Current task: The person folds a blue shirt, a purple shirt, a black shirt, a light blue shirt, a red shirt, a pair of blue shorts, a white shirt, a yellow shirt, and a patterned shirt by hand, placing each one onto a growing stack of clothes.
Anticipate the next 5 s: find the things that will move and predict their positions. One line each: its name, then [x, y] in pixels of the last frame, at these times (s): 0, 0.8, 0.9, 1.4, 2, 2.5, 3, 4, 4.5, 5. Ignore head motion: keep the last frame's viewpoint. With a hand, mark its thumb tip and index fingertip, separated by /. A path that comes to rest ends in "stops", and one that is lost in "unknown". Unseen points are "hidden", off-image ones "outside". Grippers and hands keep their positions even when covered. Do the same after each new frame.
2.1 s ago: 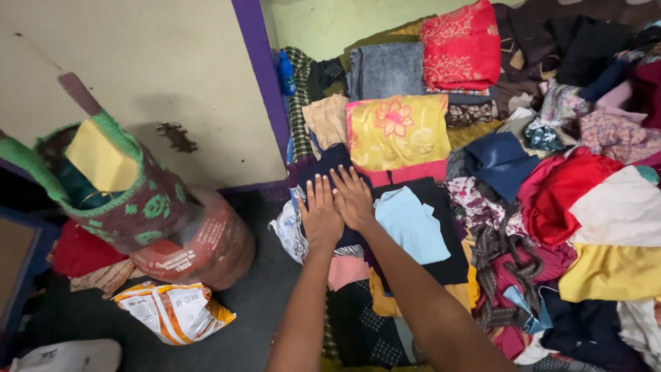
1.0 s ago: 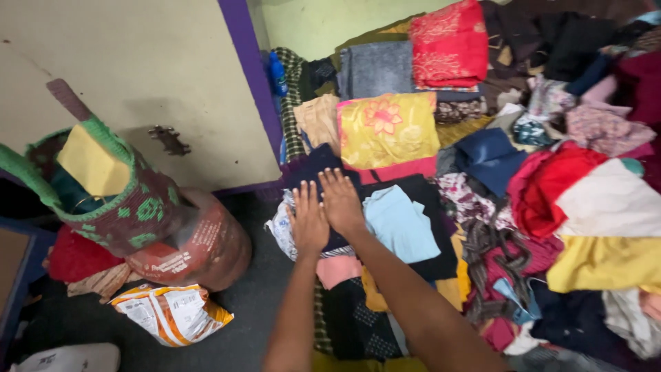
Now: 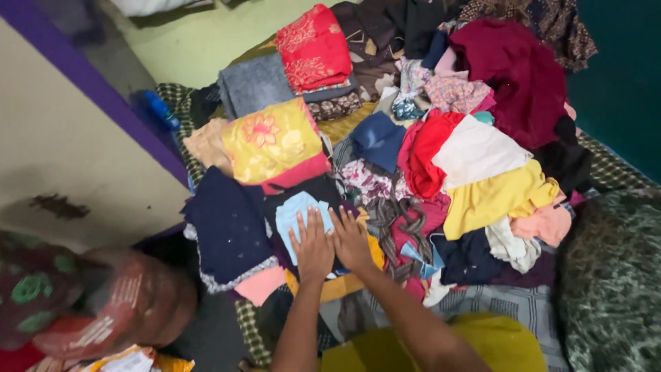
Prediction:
red printed child's shirt: [430, 150] [430, 150] [430, 150] [416, 174] [397, 251] [406, 269] [429, 241] [369, 241] [361, 256] [364, 245]
left hand: [330, 233]/[315, 210] [354, 219]/[334, 198] [375, 221]/[364, 199] [398, 205]/[374, 184] [388, 243]/[372, 226] [388, 226]/[385, 221] [408, 194]/[394, 179] [314, 188]/[313, 179] [314, 197]/[307, 184] [318, 202]/[311, 193]
right hand: [332, 233]/[331, 210] [383, 194]/[400, 175] [398, 182]/[426, 163] [408, 202]/[413, 189] [411, 224]/[406, 216] [400, 221]/[396, 219] [430, 189]/[428, 188] [427, 190]/[418, 174] [430, 180]/[423, 175] [412, 187]/[404, 181]

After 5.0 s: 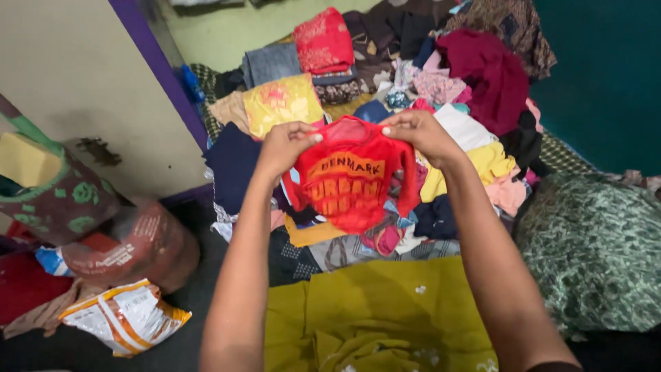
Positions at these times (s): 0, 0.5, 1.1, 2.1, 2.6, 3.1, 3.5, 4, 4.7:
red printed child's shirt: [349, 176] [341, 187] [340, 174] [350, 163] [337, 196] [337, 176] [326, 222] [291, 131] [297, 167]
left hand: [318, 139]/[314, 134] [319, 141]/[313, 140] [337, 138]/[341, 128] [309, 149]/[318, 149] [299, 150]/[319, 150] [330, 183]/[312, 140] [318, 214]/[322, 187] [281, 164]/[280, 151] [309, 183]/[293, 165]
right hand: [387, 132]/[382, 129] [372, 138]/[369, 136] [353, 135]/[359, 114] [374, 121]/[368, 117] [352, 116]/[340, 104] [364, 122]/[375, 97] [332, 217]/[323, 204] [310, 154]/[295, 141] [306, 186]/[303, 164]

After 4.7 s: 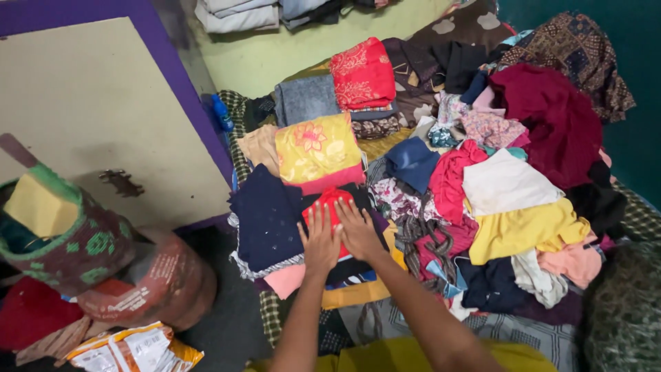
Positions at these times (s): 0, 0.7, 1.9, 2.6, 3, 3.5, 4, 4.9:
red printed child's shirt: [330, 212] [335, 230] stops
blue denim shorts: [412, 163] [412, 163] [412, 163] [412, 163] [412, 163] [412, 163] [418, 163] [452, 264]
left hand: [341, 226]/[325, 204] [335, 231]/[328, 211] [389, 283]/[366, 254] [470, 278]/[446, 239] [454, 278]/[435, 243] [435, 237]/[415, 214] [395, 208]/[406, 204] [436, 260]/[439, 247]
right hand: [338, 228]/[336, 204] [338, 233]/[340, 209] [400, 274]/[408, 244] [471, 265]/[487, 238] [465, 254]/[481, 229] [434, 225]/[445, 200] [421, 192]/[418, 178] [450, 246]/[467, 207]

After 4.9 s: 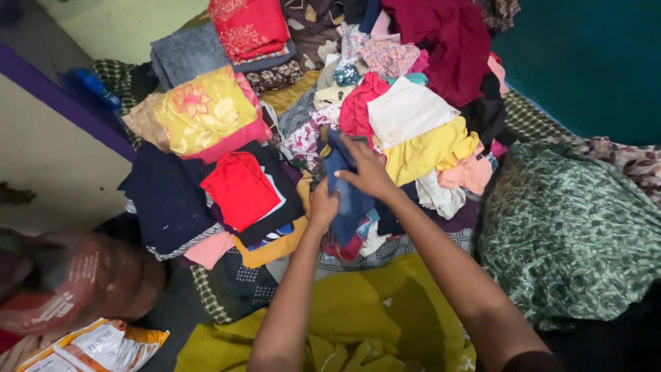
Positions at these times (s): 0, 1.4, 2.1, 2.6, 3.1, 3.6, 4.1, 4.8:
blue denim shorts: [346, 191] [271, 165] [272, 202] [250, 181] [235, 186] [229, 179] stops
left hand: [337, 190]/[338, 178] [270, 143]/[255, 121] [256, 166]/[225, 125] [232, 149]/[222, 130] [233, 211]/[208, 191] [221, 168]/[196, 152] [237, 175]/[225, 154] [240, 177]/[230, 156]
right hand: [338, 176]/[342, 136] [296, 158]/[290, 120] [273, 152]/[265, 128] [238, 139]/[236, 125] [259, 200]/[253, 177] [235, 161]/[234, 133] [239, 172]/[232, 148] [241, 172]/[240, 147]

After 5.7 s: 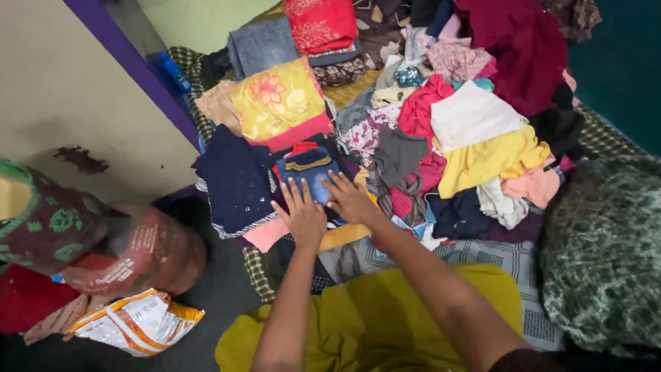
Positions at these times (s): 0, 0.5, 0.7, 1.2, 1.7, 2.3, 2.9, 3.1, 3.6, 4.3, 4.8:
dark grey shorts: [399, 155] [399, 155] [401, 153] [411, 205] [388, 204] [391, 217] [396, 206] [378, 211] [369, 200] [313, 176] [309, 175]
left hand: [315, 202]/[301, 180] [376, 200]/[381, 187] [383, 198]/[390, 189] [396, 174]/[388, 158] [380, 172]/[366, 164] [365, 194]/[364, 176] [361, 179]/[364, 171] [358, 176]/[356, 171] [361, 180]/[355, 140] [270, 140]/[233, 115] [305, 172]/[297, 150]
right hand: [330, 205]/[324, 181] [394, 196]/[390, 168] [389, 181]/[392, 170] [425, 151]/[417, 149] [421, 186]/[428, 172] [424, 194]/[416, 176] [419, 185]/[408, 159] [405, 183]/[401, 161] [398, 154]/[386, 143] [321, 165]/[326, 141] [311, 181]/[311, 157]

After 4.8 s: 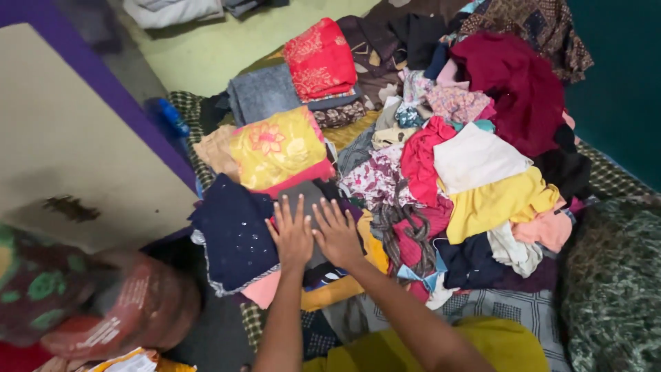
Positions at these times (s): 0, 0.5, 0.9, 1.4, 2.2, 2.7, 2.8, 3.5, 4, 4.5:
white garment: [478, 158] [478, 158] [478, 158] [478, 158] [478, 158] [478, 158] [478, 158] [478, 158] [466, 174] [471, 240]
left hand: [309, 218]/[300, 196] [309, 218]/[302, 195] [310, 238]/[294, 217] [417, 264]/[387, 239] [469, 259]/[447, 214] [462, 256]/[443, 211] [464, 257]/[444, 211] [454, 253]/[433, 209] [441, 257]/[419, 225] [441, 256]/[426, 234]
right hand: [315, 229]/[315, 203] [315, 231]/[317, 204] [327, 269]/[327, 231] [405, 263]/[408, 225] [471, 248]/[494, 212] [479, 245]/[506, 208] [479, 243]/[505, 207] [481, 206]/[482, 173] [474, 190]/[470, 181] [512, 205]/[496, 202]

